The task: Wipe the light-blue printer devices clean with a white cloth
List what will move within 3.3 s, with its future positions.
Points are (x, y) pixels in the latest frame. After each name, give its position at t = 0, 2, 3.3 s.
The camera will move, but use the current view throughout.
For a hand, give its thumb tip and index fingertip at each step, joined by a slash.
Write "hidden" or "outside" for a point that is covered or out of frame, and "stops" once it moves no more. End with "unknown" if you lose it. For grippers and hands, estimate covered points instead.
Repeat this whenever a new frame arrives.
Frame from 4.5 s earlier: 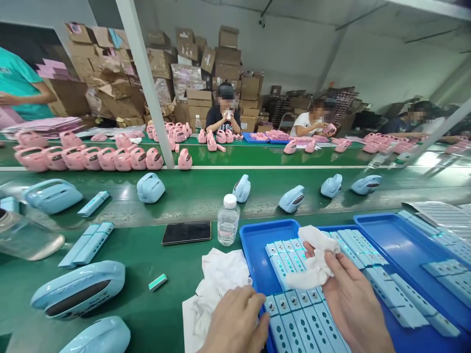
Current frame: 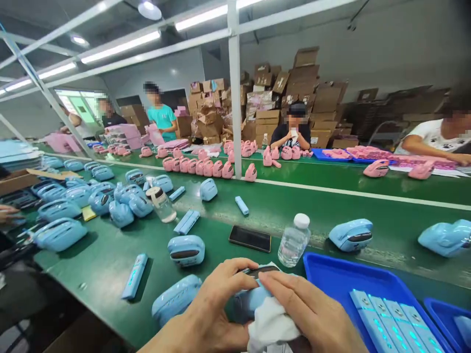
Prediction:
white wiping cloth: (271, 322) hidden (287, 290)
light-blue printer with handle: (252, 297) (254, 318) (254, 315)
left hand: (256, 327)/(264, 294) (252, 336)/(241, 274) (232, 336)/(244, 286)

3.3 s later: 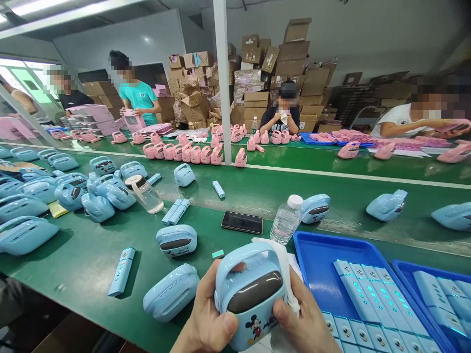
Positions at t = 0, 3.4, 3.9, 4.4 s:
white wiping cloth: (283, 270) hidden (288, 191) (404, 232)
light-blue printer with handle: (252, 297) (70, 220) stops
light-blue printer with handle: (314, 209) (314, 209) (285, 210) (345, 226)

